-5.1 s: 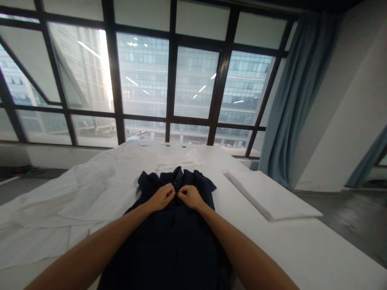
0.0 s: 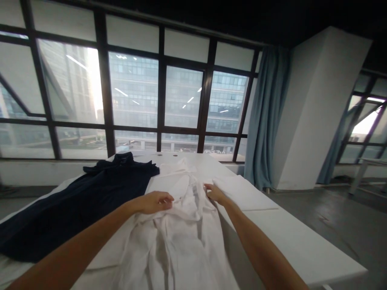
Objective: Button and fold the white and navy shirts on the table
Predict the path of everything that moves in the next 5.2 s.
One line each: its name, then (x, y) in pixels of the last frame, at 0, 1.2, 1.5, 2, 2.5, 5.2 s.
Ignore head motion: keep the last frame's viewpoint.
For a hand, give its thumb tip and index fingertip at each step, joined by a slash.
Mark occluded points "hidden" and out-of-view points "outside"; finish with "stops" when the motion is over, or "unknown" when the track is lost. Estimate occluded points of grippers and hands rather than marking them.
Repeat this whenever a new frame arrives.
white long-sleeved shirt: (175, 234) (178, 232) (176, 233) (172, 224) (168, 208) (169, 228)
left hand: (174, 211)/(176, 204) (141, 199)/(147, 189) (160, 221)/(161, 215) (86, 170)/(87, 167) (164, 172)/(161, 179) (166, 194)/(165, 189)
right hand: (201, 190)/(200, 187) (220, 193)/(223, 180) (212, 196)/(212, 192) (231, 178)/(238, 175) (184, 177)/(187, 180) (170, 193)/(172, 190)

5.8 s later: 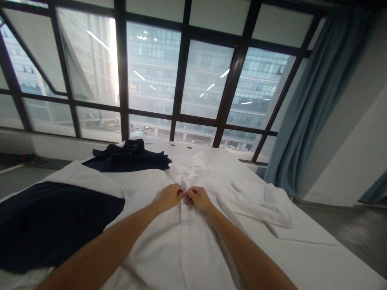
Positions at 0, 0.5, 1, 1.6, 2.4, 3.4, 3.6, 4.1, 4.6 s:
white long-sleeved shirt: (180, 238) (182, 241) (183, 240) (188, 235) (187, 258) (185, 259) (184, 261) (183, 254) (188, 257)
left hand: (184, 193)/(183, 194) (182, 190)/(183, 192) (175, 186)/(175, 189) (187, 188)/(190, 184) (184, 218)/(181, 223) (180, 218)/(180, 225) (180, 220)/(179, 225) (173, 209)/(172, 217) (176, 206)/(169, 212)
right hand: (188, 192)/(187, 197) (189, 193)/(189, 198) (185, 193)/(189, 198) (188, 201)/(189, 200) (188, 219)/(191, 229) (185, 221)/(187, 229) (184, 222)/(186, 230) (193, 216)/(194, 222) (212, 203)/(211, 210)

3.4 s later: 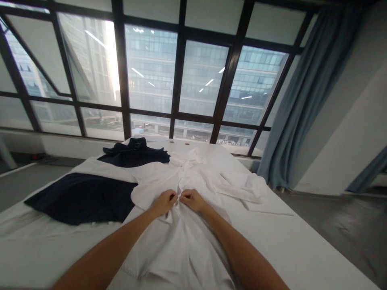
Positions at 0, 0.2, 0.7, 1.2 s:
left hand: (176, 196)/(176, 201) (176, 198)/(176, 201) (171, 190)/(170, 196) (173, 187)/(167, 191)
right hand: (180, 198)/(181, 204) (179, 199)/(181, 205) (186, 196)/(187, 200) (201, 186)/(200, 191)

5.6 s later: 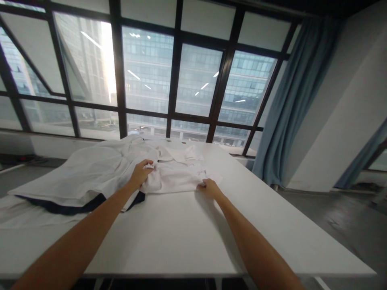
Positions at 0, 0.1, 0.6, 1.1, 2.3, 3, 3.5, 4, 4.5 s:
white collared shirt: (175, 177) (174, 178) (168, 206) (164, 220) (178, 226) (170, 222) (166, 195) (166, 202) (164, 200)
left hand: (154, 169)/(154, 164) (156, 170)/(156, 168) (166, 192)/(166, 182) (163, 176)/(167, 183) (173, 197)/(178, 188) (141, 184)/(149, 186) (119, 172)/(125, 171) (156, 188)/(154, 184) (79, 155)/(83, 164)
right hand: (199, 187)/(199, 183) (198, 185)/(195, 180) (197, 184)/(199, 178) (189, 194)/(188, 181) (189, 194)/(182, 185) (186, 197)/(182, 199) (227, 178)/(225, 176) (200, 190)/(200, 186) (242, 180)/(240, 177)

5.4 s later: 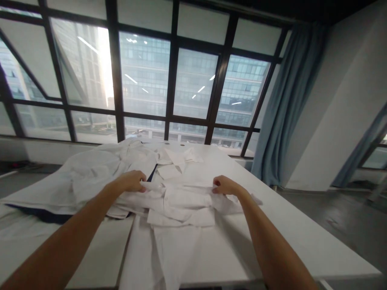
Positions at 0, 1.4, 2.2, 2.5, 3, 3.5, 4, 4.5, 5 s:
white collared shirt: (175, 209) (179, 208) (170, 194) (167, 189) (176, 201) (176, 200) (177, 203) (178, 204) (181, 204)
left hand: (146, 185)/(144, 184) (156, 166)/(154, 169) unknown
right hand: (214, 190)/(216, 189) (186, 168)/(188, 167) unknown

